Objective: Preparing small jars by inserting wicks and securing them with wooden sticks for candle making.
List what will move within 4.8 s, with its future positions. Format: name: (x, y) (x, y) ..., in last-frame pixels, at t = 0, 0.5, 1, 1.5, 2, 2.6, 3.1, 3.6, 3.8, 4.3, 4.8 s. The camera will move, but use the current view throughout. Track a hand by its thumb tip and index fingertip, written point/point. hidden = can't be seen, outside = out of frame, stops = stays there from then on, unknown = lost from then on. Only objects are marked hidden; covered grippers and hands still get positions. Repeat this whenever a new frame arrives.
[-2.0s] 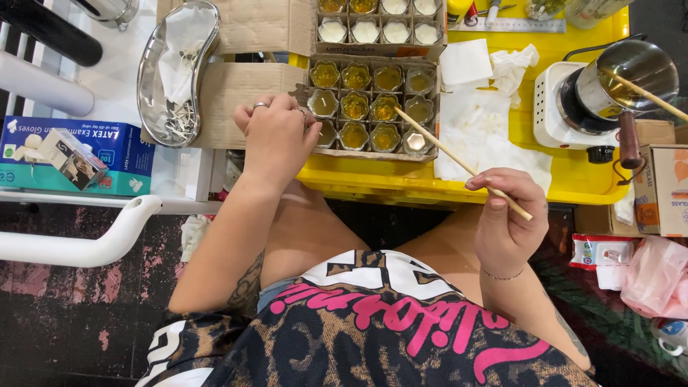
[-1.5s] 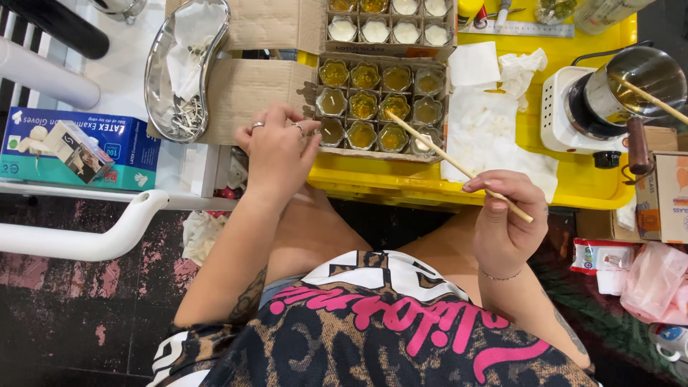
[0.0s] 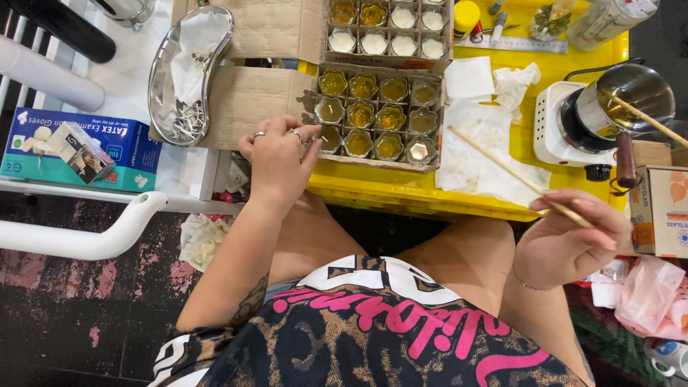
wooden chopstick: (522, 178) (403, 185) (404, 181) (390, 178) (412, 178) (478, 161) (473, 162) (460, 163) (463, 164) (460, 166) (469, 152)
left hand: (318, 143)/(318, 131) (316, 149)/(314, 139) (315, 149)/(314, 138) (315, 150)/(313, 139) (315, 148)/(314, 138) (183, 50)/(182, 47) (193, 55)/(190, 50) (205, 59)/(192, 59) (196, 57)/(192, 58) (200, 58)/(198, 61) (213, 31)/(209, 33)
right hand: (609, 245)/(590, 207) (434, 225)/(425, 204) (430, 220)/(422, 201) (418, 221)/(415, 204) (440, 218)/(434, 202) (560, 236)/(543, 209) (550, 233)/(536, 203) (541, 230)/(524, 202) (544, 231)/(526, 206) (543, 227)/(522, 205) (539, 226)/(519, 199)

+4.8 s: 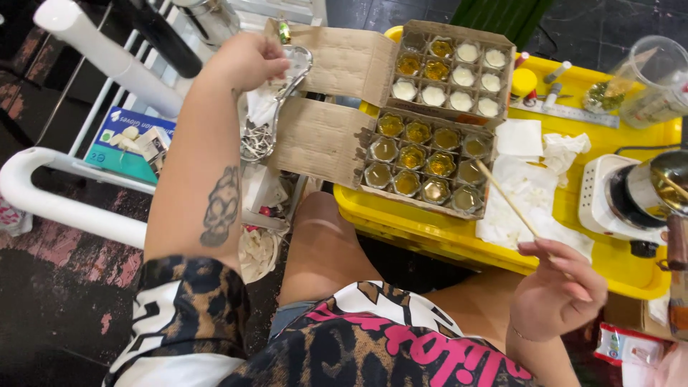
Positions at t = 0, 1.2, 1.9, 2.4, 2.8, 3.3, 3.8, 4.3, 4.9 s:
wooden chopstick: (515, 210) (531, 168) (553, 157) (546, 159) (539, 160) (538, 190) (538, 212) (548, 219) (552, 224)
short white candle wick with metal tab: hidden (473, 201) (467, 208) (465, 207) (460, 211) (403, 167) (405, 172) (452, 133) hidden
left hand: (288, 66)/(283, 67) (465, 201)/(464, 197) (452, 204)/(445, 200) (452, 206)/(447, 203) (446, 209)/(443, 207) (395, 166)/(395, 166) (397, 162)/(395, 161) (446, 125)/(441, 124) (465, 135)/(462, 133)
right hand: (583, 294)/(562, 263) (473, 207)/(484, 194) (472, 212)/(483, 206) (470, 214)/(480, 207) (463, 219)/(474, 212) (471, 242)/(493, 214) (485, 255)/(499, 233) (500, 259)/(513, 240) (509, 266)/(518, 247)

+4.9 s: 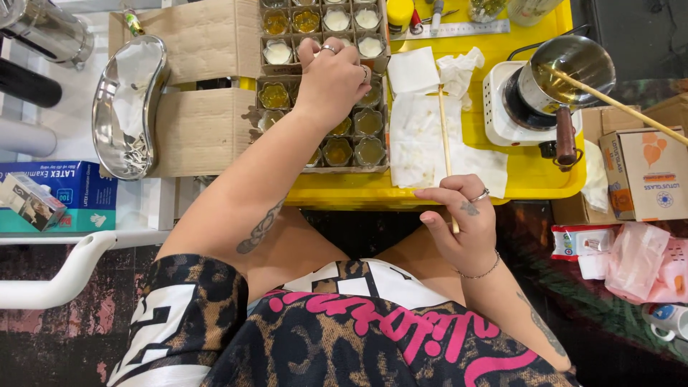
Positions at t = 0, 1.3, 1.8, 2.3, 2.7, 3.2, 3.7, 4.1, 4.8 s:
wooden chopstick: (447, 158) (445, 158) (449, 160) (457, 161) (456, 161) (455, 163) (456, 164) (447, 173) (405, 114)
left hand: (363, 86)/(358, 85) (357, 82)/(351, 81) (370, 101)/(369, 89) (363, 96)/(357, 92) (356, 89)/(352, 91) (356, 89)/(355, 91) (358, 80)/(354, 82) stops
right hand: (417, 213)/(423, 191) (417, 209)/(423, 190) (442, 200)/(438, 186) (451, 198)/(445, 187) (450, 200)/(444, 188) (448, 202)/(442, 191) (449, 202)/(442, 192) (477, 217)/(460, 200) (421, 107)/(407, 114)

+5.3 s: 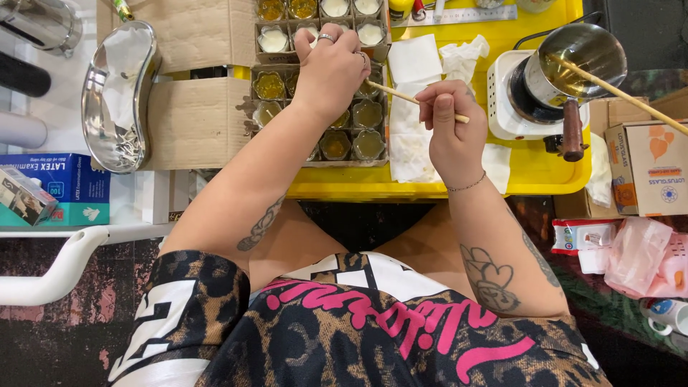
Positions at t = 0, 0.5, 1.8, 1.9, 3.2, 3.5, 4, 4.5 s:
wooden chopstick: (416, 101) (429, 116) (432, 107) (431, 108) (419, 94) (420, 95) (418, 94) (415, 91)
left hand: (363, 70)/(357, 74) (359, 66)/(355, 73) (352, 76)/(355, 80) (352, 77)/(354, 81) (363, 80)/(361, 82) (359, 77)/(358, 77) (359, 87)/(358, 86) (351, 78)/(355, 72)
right hand: (442, 95)/(423, 101) (457, 125)/(439, 119) (463, 111)/(444, 107) (465, 112)/(444, 107) (440, 82)/(420, 87) (444, 84)/(426, 86) (439, 77)/(421, 82) (433, 71)/(417, 76)

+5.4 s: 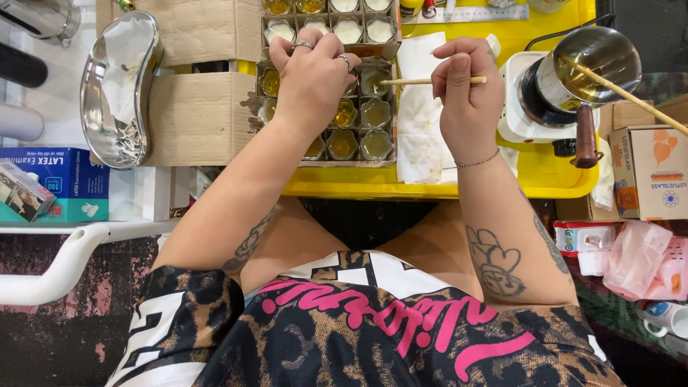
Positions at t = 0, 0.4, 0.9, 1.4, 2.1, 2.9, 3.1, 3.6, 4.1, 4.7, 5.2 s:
wooden chopstick: (433, 81) (432, 81) (432, 77) (435, 77) (437, 75) (440, 69) (435, 65) (453, 68) (452, 83) stops
left hand: (348, 77)/(352, 66) (349, 80)/(352, 66) (348, 81)/(352, 68) (348, 82)/(352, 67) (347, 83)/(350, 69) (351, 86)/(355, 72) (352, 86)/(355, 72) (353, 80)/(360, 67) (361, 84)/(357, 78) (348, 82)/(353, 76) (348, 80)/(354, 72)
right hand: (460, 56)/(441, 59) (460, 54)/(443, 60) (466, 50)/(447, 54) (465, 47)/(448, 52) (469, 42)/(451, 49) (470, 30)/(453, 40) (455, 20)/(441, 34) (508, 23)/(483, 38) (526, 51)/(497, 55) stops

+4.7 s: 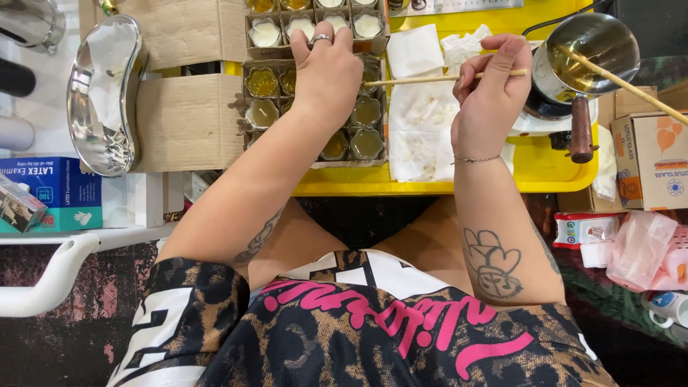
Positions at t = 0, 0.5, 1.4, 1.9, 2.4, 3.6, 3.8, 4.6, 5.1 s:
left hand: (338, 80)/(343, 73) (338, 77)/(344, 69) (347, 80)/(344, 69) (355, 82)/(348, 68) (345, 69)/(346, 67) (358, 67)/(359, 69) (357, 67)/(357, 71) (356, 72)/(356, 75) (356, 77)/(358, 72)
right hand: (517, 43)/(485, 52) (521, 45)/(490, 50) (526, 66)/(493, 70) (525, 64)/(492, 69) (526, 62)/(492, 68) (486, 56)/(463, 67) (499, 60)/(469, 69) (488, 63)/(465, 70) (490, 62)/(464, 71)

